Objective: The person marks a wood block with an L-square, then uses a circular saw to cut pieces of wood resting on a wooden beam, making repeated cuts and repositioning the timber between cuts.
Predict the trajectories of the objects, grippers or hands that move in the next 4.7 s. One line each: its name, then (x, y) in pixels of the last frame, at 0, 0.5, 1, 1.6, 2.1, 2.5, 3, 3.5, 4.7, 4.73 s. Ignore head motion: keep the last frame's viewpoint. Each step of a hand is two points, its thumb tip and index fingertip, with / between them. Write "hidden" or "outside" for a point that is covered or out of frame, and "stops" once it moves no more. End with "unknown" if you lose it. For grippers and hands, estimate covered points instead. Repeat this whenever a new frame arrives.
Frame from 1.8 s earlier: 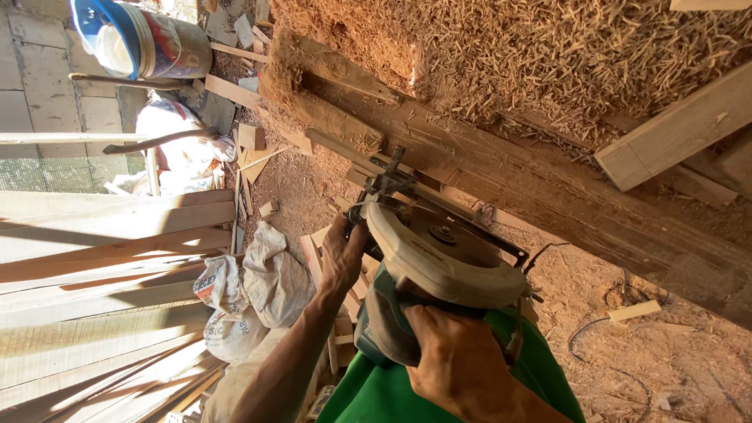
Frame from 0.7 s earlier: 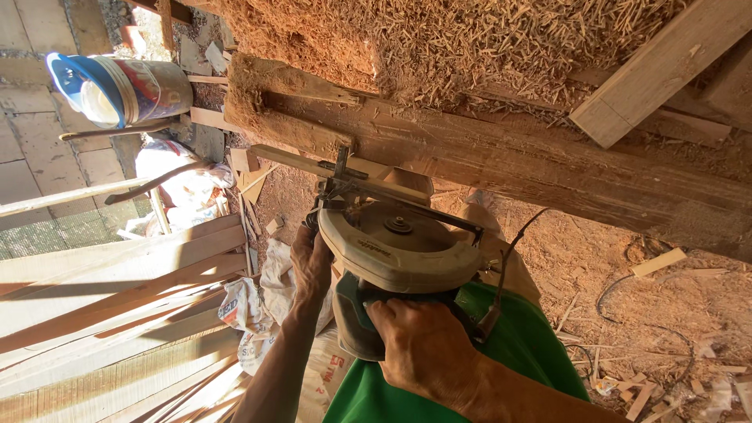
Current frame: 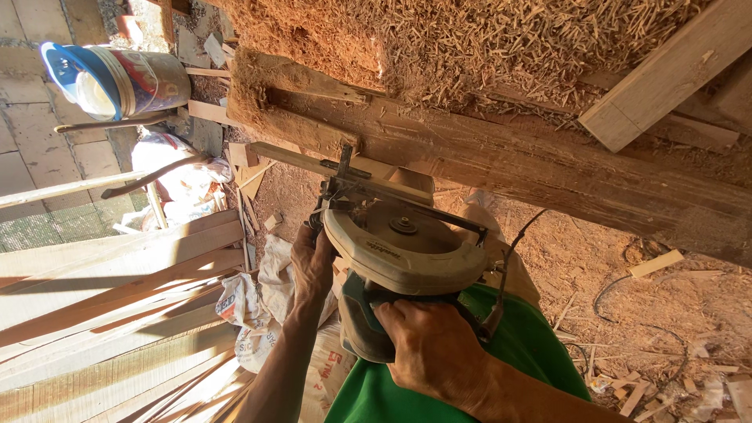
circular saw with guide fence: (395, 266) (388, 266) (383, 266) (443, 271) (494, 265) (505, 258) (491, 255) stops
left hand: (326, 226)/(333, 226) (320, 227)/(326, 224) (316, 226)/(324, 224) (369, 230)/(372, 229) (432, 244)/(411, 216) (438, 232)/(415, 217) (434, 214)/(411, 235) (413, 223)/(409, 235) (412, 225)/(416, 210) (413, 224)/(418, 210)
right hand: (397, 351)/(382, 308) (391, 349)/(374, 312) (385, 349)/(371, 315) (435, 358)/(431, 321) (476, 349)/(486, 313) (480, 346)/(488, 310) (473, 338)/(478, 292) stops

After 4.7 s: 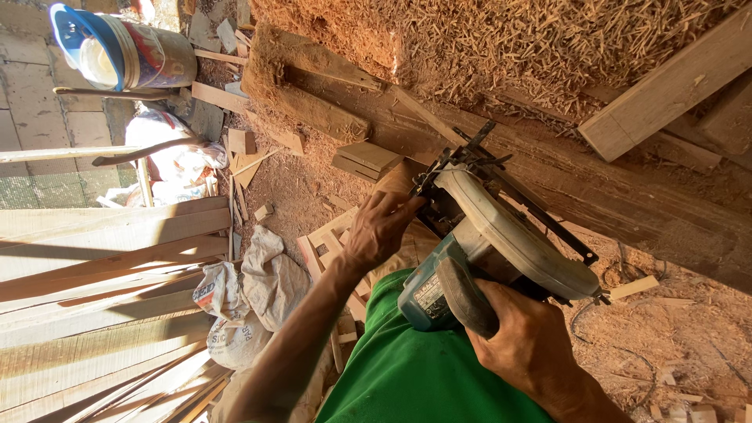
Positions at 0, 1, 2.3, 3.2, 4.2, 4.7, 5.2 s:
circular saw with guide fence: (485, 242) (461, 245) (396, 244) (376, 249) (374, 247) (370, 247) (368, 247)
left hand: (415, 213)/(422, 200) (399, 212)/(379, 227) (330, 209)/(337, 208) (314, 206)/(322, 208) (311, 209)/(316, 211) (306, 208)/(312, 211) (305, 206)/(310, 208)
right hand: (464, 323)/(472, 283) (457, 328)/(459, 280) (375, 333)/(379, 300) (371, 317)/(364, 293) (374, 318)/(363, 290) (366, 318)/(356, 286) (366, 313)/(354, 286)

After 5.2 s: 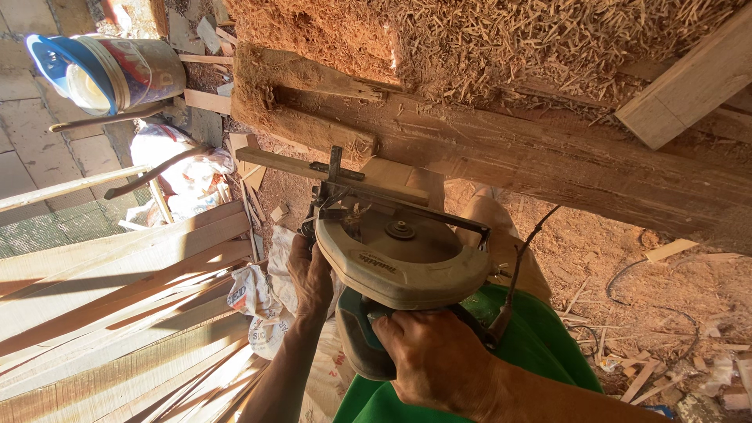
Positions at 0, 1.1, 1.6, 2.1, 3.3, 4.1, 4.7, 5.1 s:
circular saw with guide fence: (394, 277) (386, 275) (380, 274) (368, 268) (312, 305) (628, 239) (611, 216) (613, 216)
wood plank with slotted end: (397, 176) (397, 176) (397, 176) (397, 176) (397, 176) (395, 190) (413, 232) (415, 234)
left hand: (320, 237)/(325, 233) (314, 237)/(320, 234) (309, 236)/(316, 240) (301, 226)/(306, 227) (248, 302)/(251, 295) (410, 194)/(384, 166) (458, 317)/(410, 272) (459, 316)/(410, 272)
right hand: (402, 360)/(386, 332) (395, 358)/(380, 333) (388, 356)/(372, 326) (373, 350)/(360, 326) (344, 407)/(331, 385) (608, 293)/(621, 269) (595, 268)/(608, 255) (602, 273)/(613, 261)

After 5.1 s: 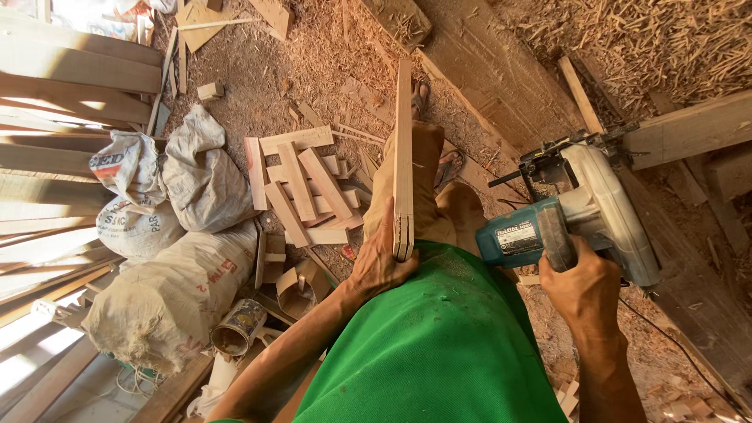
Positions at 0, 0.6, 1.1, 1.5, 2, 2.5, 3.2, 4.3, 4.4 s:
circular saw with guide fence: (578, 211) (570, 206) (568, 207) (571, 204) (564, 211) (564, 211) (562, 212) (445, 190) (445, 191)
wood plank with slotted end: (403, 162) (228, 95) (382, 36) (369, 35) (399, 120) (429, 88) (414, 76) (422, 97) (422, 97)
left hand: (410, 253)/(382, 197) (308, 250)/(243, 222) (376, 198)/(366, 182) outside/(370, 6) (393, 106)/(403, 85) (424, 67)/(427, 28) (413, 41)/(378, 34) (384, 134)/(367, 130) (384, 134)/(368, 132)
right hand: (547, 254)/(558, 248) (539, 254)/(552, 243) (536, 250)/(549, 241) (535, 250)/(553, 230) (533, 256)/(546, 244) (528, 255)/(542, 243) (533, 252)/(550, 236) (429, 273)/(434, 223) (428, 275)/(434, 224)

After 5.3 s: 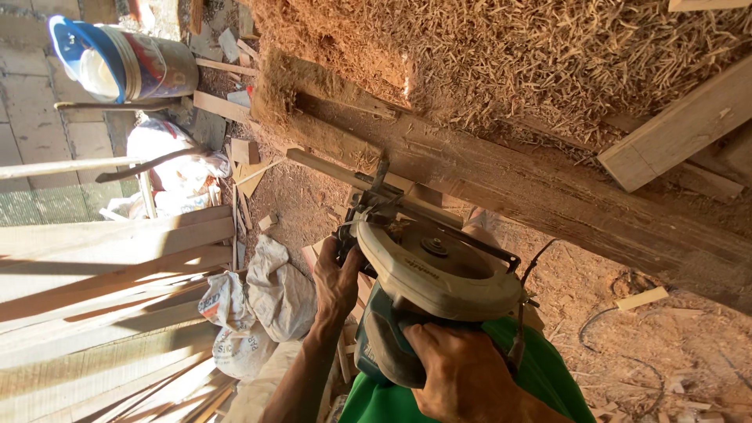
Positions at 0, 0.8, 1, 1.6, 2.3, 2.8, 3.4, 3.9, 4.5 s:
circular saw with guide fence: (421, 284) (412, 283) (407, 281) (401, 280) (395, 279) (389, 281) (382, 275) (375, 269) (359, 254)
left hand: (357, 246)/(351, 248) (348, 246)/(344, 248) (343, 244)/(339, 247) (338, 242)/(333, 245) (331, 241)/(329, 242) (329, 241)/(324, 245) (322, 237)/(320, 236) (315, 234)/(314, 235) (302, 225)/(301, 228)
right hand: (420, 381)/(409, 332) (410, 380)/(400, 330) (406, 375)/(396, 328) (400, 371)/(387, 325) (391, 369)/(379, 322) (385, 369)/(375, 324) (379, 357)/(369, 319) (369, 354)/(358, 316) (350, 340)/(344, 310)

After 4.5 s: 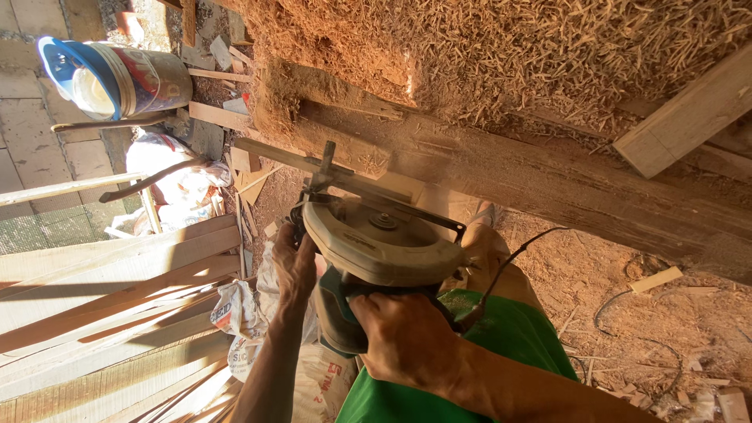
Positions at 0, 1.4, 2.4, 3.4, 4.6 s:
circular saw with guide fence: (372, 256) (557, 254) (585, 286) (546, 269) (446, 269)
wood plank with slotted end: (405, 188) (405, 188) (424, 212) (421, 192) (421, 192)
left hand: (312, 229)/(311, 233) (374, 168)/(374, 164) (401, 224)/(417, 209) (373, 188)/(389, 155) (373, 239)/(374, 242)
right hand: (370, 345)/(363, 316) (537, 330)/(543, 298) (570, 351)/(579, 326) (534, 346)/(539, 312) (444, 364)/(440, 323)

